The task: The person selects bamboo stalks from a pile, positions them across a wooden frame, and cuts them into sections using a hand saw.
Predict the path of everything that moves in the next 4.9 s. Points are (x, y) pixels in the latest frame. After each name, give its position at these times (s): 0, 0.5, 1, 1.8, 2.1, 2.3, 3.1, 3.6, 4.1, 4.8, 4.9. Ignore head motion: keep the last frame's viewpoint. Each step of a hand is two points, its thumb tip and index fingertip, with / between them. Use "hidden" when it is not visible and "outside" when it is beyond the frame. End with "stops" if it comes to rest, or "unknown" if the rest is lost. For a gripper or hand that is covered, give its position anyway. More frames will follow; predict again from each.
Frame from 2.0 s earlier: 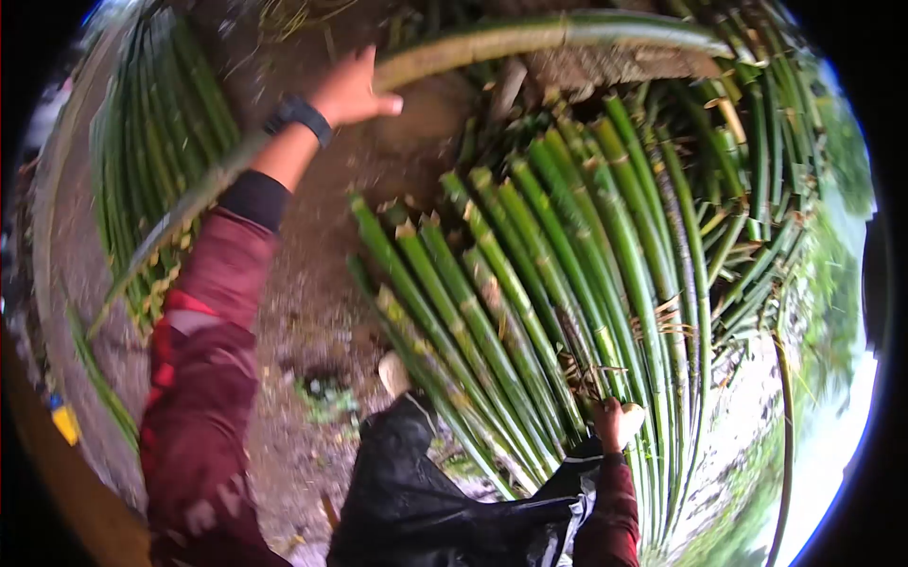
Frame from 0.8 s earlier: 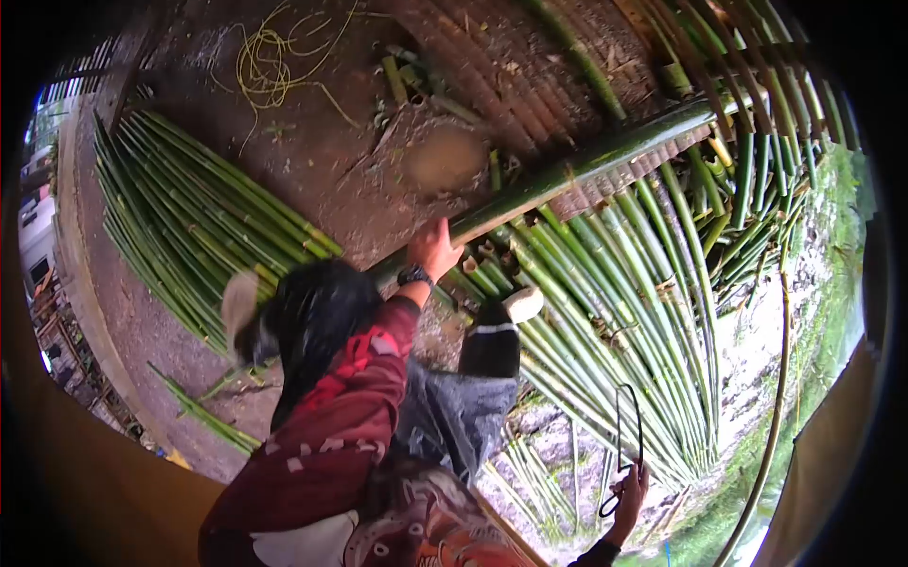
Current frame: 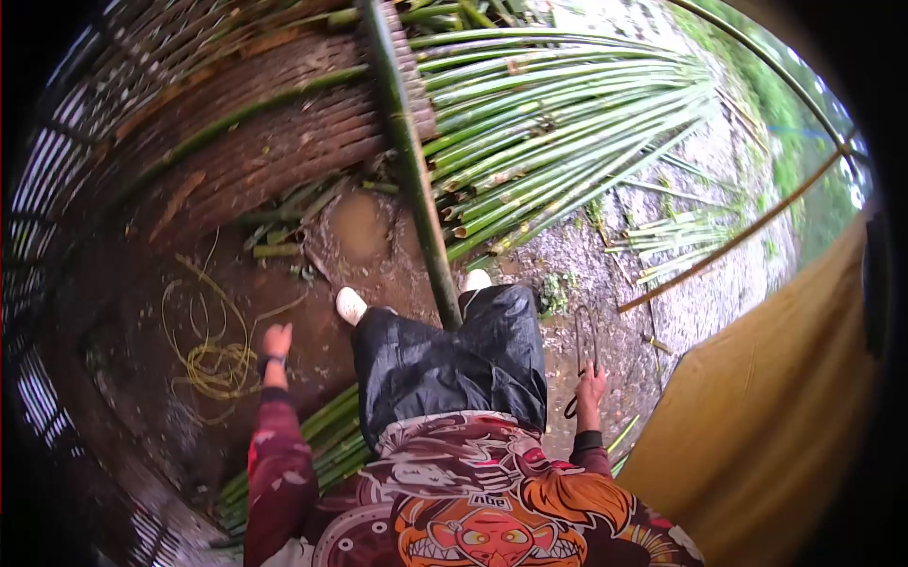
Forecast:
metal bow saw: (586, 354) hidden hidden (530, 359) (585, 311) (584, 286) (541, 251) (542, 265) (525, 242) (556, 242) (549, 236)
long green bamboo stalk: hidden hidden (573, 110) (591, 106) (603, 130) (493, 62) (308, 75) (252, 85) (316, 73) (227, 128) (218, 123)
left hand: (291, 324)/(284, 330) (456, 234)/(455, 222) (485, 153)/(483, 139) (509, 140)/(502, 134) (474, 202)/(467, 191) (251, 182)/(250, 165) (282, 80)/(283, 68) (151, 175)/(151, 144) (245, 113)/(248, 102) (195, 147)/(199, 138) (185, 148)/(188, 138)
right hand: (591, 360)/(587, 366) (566, 333)/(563, 339) (553, 313)/(551, 314) (538, 375)/(536, 377) (586, 315)/(582, 318) (590, 297)/(585, 300) (563, 268)/(564, 267) (553, 275)/(554, 279) (543, 269)/(545, 266) (577, 286)/(577, 283) (570, 278)/(567, 270)

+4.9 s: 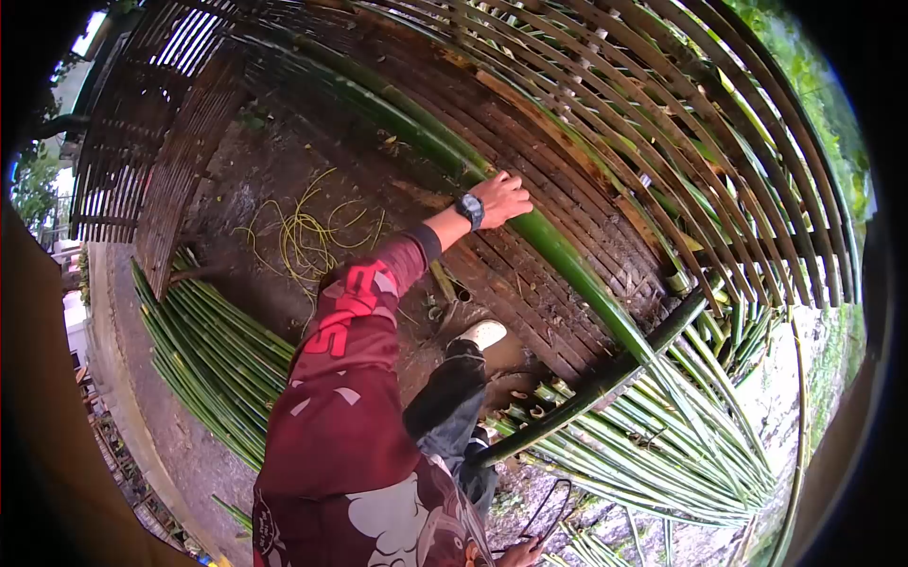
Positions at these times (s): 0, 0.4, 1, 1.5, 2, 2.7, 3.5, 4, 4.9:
metal bow saw: (546, 517) (555, 511) (532, 523) (555, 525) (592, 512) (652, 431) (647, 409) (644, 470) (642, 469)
long green bamboo stalk: (546, 244) (544, 229) (545, 238) (589, 293) (598, 303) (619, 309) (627, 323) (614, 380) (615, 376)
left hand: (508, 210)/(520, 209) (485, 172)/(502, 167) (585, 282)/(593, 279) (560, 276)/(576, 265) (559, 276)/(576, 261) (570, 271)/(585, 256) (585, 288)/(599, 274) (600, 362)/(606, 356) (595, 361)/(603, 349)
right hand: (520, 545)/(525, 540) (537, 533)/(540, 533) (515, 544)/(517, 540) (531, 549)/(534, 545) (555, 545)/(559, 538) (608, 477)/(614, 470) (611, 446)/(615, 441) (615, 500)/(617, 495) (621, 501)/(619, 495)

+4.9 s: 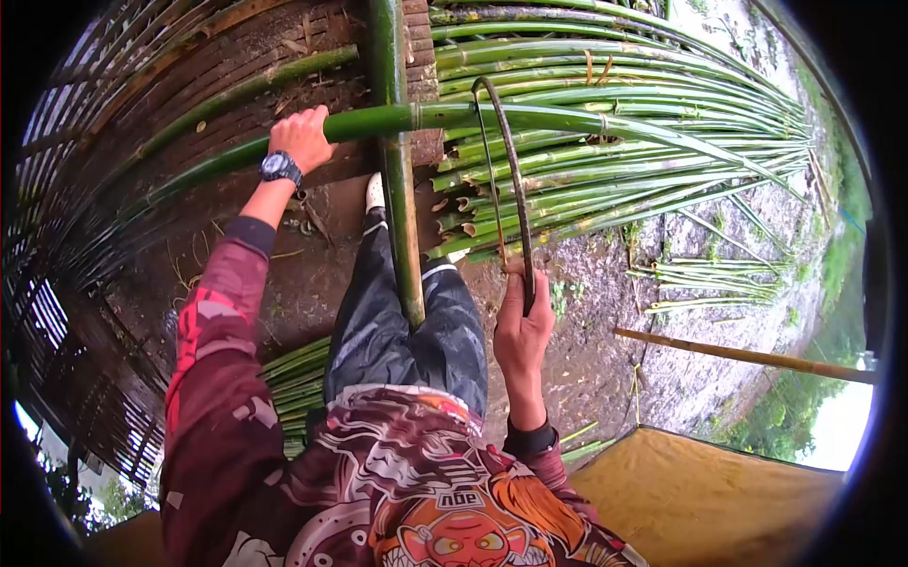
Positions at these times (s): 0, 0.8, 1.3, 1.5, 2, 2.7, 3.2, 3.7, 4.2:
metal bow saw: (505, 181) (486, 94) (500, 135) (486, 83) (481, 87) (503, 166) (481, 100) (480, 76) (479, 83)
right hand: (515, 257)/(514, 246) (493, 146)/(492, 145) (514, 217)/(514, 208) (498, 158)/(500, 154) (492, 156)/(491, 151) (520, 262)/(517, 255) (487, 149)/(487, 149) (487, 148)/(484, 144) (492, 122)/(492, 128)

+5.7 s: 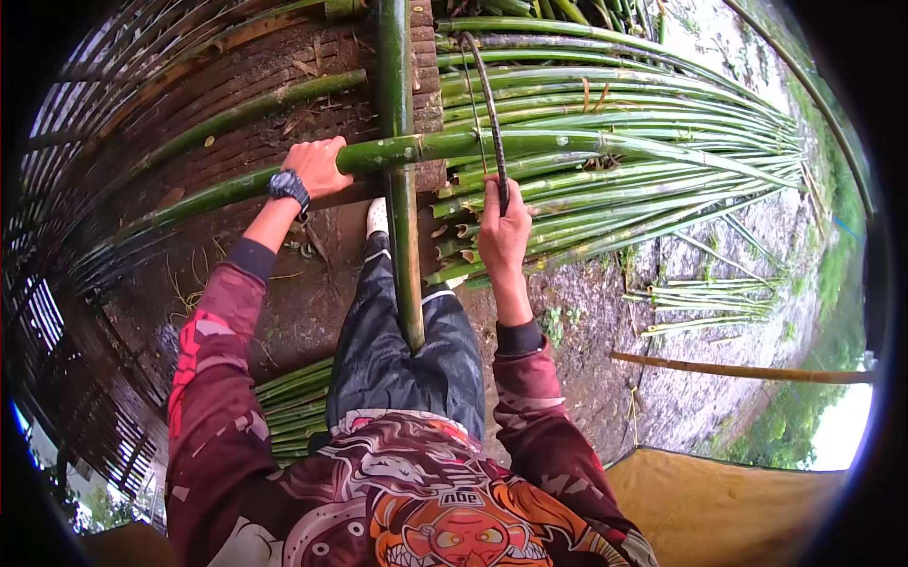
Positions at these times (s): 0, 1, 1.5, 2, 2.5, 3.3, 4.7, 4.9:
metal bow saw: (485, 116) (489, 130) (507, 185) (490, 120) (489, 129) (539, 203) (337, 75) (337, 75)
long green bamboo stalk: (360, 156) (364, 154) (365, 156) (361, 153) (361, 153) (252, 181) (212, 314) (246, 367)
left hand: (348, 171)/(339, 149) (357, 165)/(345, 147) (353, 170)/(342, 147) (350, 167)/(338, 149) (354, 170)/(345, 140) (357, 173)/(345, 146) (282, 287)/(294, 278) (280, 334)/(287, 329)
right hand: (493, 181)/(490, 178) (499, 198)/(496, 193) (527, 254)/(518, 255) (498, 184)/(493, 180) (504, 188)/(501, 191) (543, 301)/(535, 292) (535, 225)/(530, 205) (479, 249)/(465, 232)

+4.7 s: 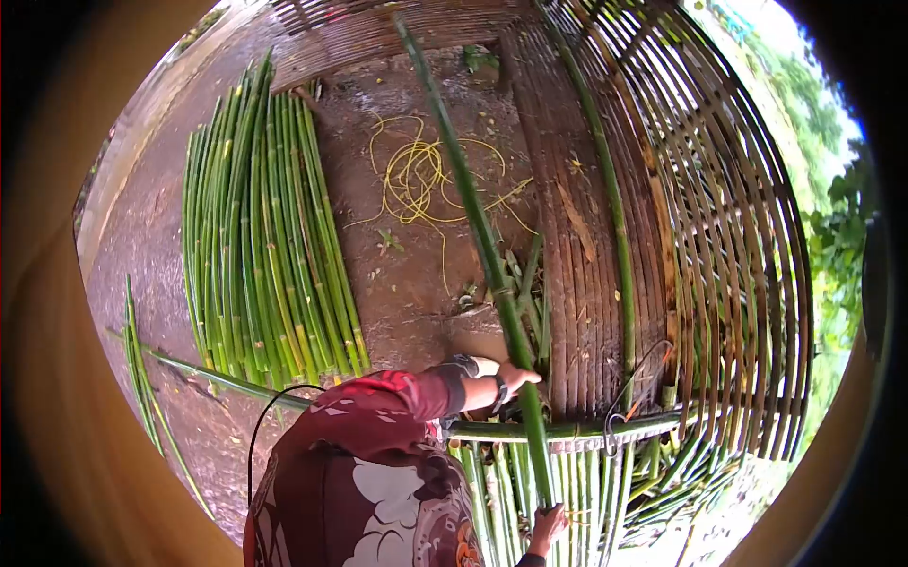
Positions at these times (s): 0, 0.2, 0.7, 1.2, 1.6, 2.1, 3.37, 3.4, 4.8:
long green bamboo stalk: (490, 255) (430, 274) (273, 228) hidden hidden hidden hidden hidden hidden
slimmer green bamboo stalk: hidden hidden hidden hidden (527, 540) (524, 521) (529, 353) (562, 356) (625, 288)
left hand: (542, 378)/(529, 371) (484, 345)/(477, 343) (315, 287)/(302, 286) (338, 323)/(338, 316) (531, 444)/(538, 439) (510, 431)/(517, 429) (557, 389)/(588, 397) (561, 405)/(589, 414) (601, 227)/(596, 221)
right hand: (540, 511)/(555, 508) (533, 487)/(548, 481) (373, 373)/(387, 349) (454, 523)/(451, 524) (507, 459)/(495, 456) (528, 446)/(514, 448) (562, 492)/(560, 484) (569, 481)/(567, 471) (586, 394)/(601, 395)

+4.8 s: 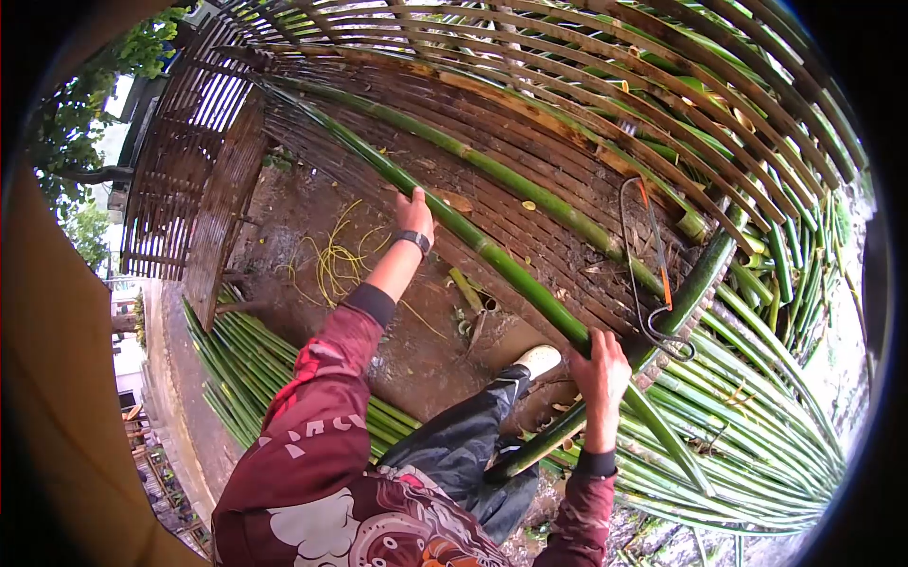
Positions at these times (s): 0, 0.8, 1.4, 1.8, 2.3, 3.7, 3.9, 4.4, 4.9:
metal bow saw: (653, 266) (653, 266) (663, 299) (659, 338) (655, 353) (666, 427) (655, 454) (678, 405) (681, 402)
slimmer green bamboo stalk: (461, 227) (536, 275) (585, 248) (599, 244) (599, 244) (607, 341) stops
left hand: (419, 185)/(415, 185) (487, 205)/(479, 174) (598, 280)/(602, 262) (606, 273)/(611, 250) (606, 271)/(611, 251) (617, 366)/(615, 348) (617, 363)/(614, 346) (615, 363)/(614, 346) (622, 359)/(622, 342)
right hand: (574, 349)/(592, 333) (646, 336)/(660, 318) (657, 385)/(667, 374) (633, 404)/(634, 396) (629, 414)/(624, 407) (645, 479)/(643, 473) (628, 507)/(630, 499) (657, 457)/(657, 453) (676, 443)/(670, 442)

